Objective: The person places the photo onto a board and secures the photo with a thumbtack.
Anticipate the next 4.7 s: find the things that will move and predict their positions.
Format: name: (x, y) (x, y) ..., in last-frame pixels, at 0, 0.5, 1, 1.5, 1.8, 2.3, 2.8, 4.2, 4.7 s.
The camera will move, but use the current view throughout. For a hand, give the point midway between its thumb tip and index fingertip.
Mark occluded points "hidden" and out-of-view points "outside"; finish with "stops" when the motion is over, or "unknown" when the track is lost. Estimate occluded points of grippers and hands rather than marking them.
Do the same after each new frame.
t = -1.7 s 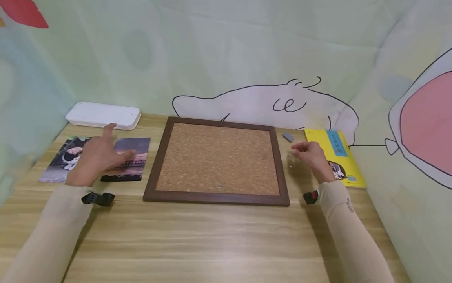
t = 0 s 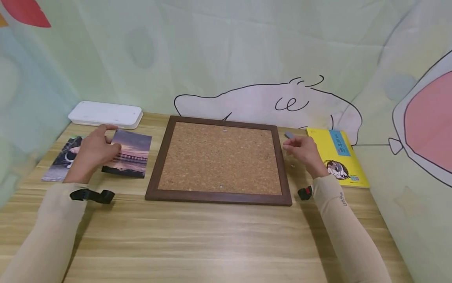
sunset bridge photo: (128, 154) (131, 149) (149, 151) (162, 148) (172, 147) (184, 148) (191, 149) stops
small metal thumbtack: (284, 147) (279, 144) (271, 142) (263, 143) (260, 142) (256, 142) (249, 141) (210, 133) (201, 135)
left hand: (111, 135) (115, 132) (135, 134) (148, 131) (157, 130) (169, 131) (176, 134) (178, 138) (178, 139)
right hand: (276, 145) (270, 143) (263, 142) (255, 142) (252, 141) (248, 141) (242, 141) (202, 134) (193, 136)

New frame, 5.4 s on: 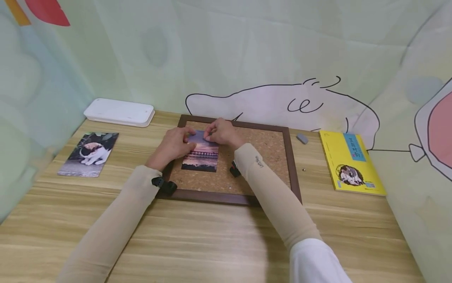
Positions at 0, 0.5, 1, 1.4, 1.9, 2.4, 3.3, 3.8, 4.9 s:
left hand: (188, 138) (188, 138) (188, 138) (188, 138) (188, 138) (188, 138) (187, 138) (187, 138) (149, 134)
right hand: (198, 138) (199, 138) (200, 138) (199, 136) (200, 136) (200, 136) (200, 137) (216, 142) (262, 146)

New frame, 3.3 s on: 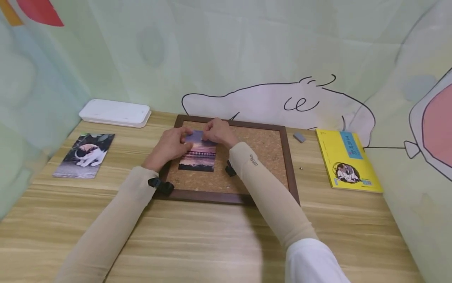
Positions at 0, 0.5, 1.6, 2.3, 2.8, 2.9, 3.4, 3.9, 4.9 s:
sunset bridge photo: (198, 151) (199, 152) (207, 157) stops
black and white cat photo: (85, 155) (85, 155) (85, 155) (85, 155) (89, 158) (88, 158) (88, 157) (89, 158) (110, 151)
left hand: (184, 138) (183, 138) (145, 134) (110, 133) (96, 135) (92, 136) (85, 142) (86, 143) (99, 137)
right hand: (197, 137) (212, 141) (259, 146) (284, 154) (290, 162) (291, 164) stops

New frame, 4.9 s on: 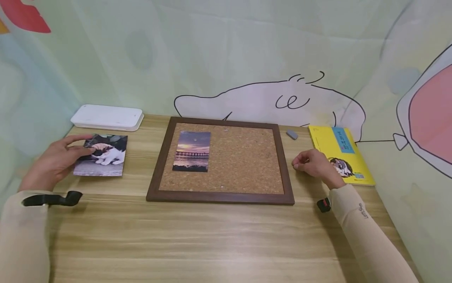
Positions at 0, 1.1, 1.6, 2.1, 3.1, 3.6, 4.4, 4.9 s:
black and white cat photo: (102, 155) (164, 145) (186, 141) (202, 142) (234, 148) (243, 151) (249, 153) (251, 153)
small metal thumbtack: (294, 165) (292, 155) (285, 151) (280, 146) (268, 140) (266, 140) (263, 140) (257, 139)
left hand: (92, 141) (148, 135) (168, 131) (184, 131) (216, 137) (224, 140) (231, 144) (231, 145)
right hand: (284, 165) (283, 155) (276, 150) (270, 146) (260, 139) (258, 139) (254, 140) (247, 139)

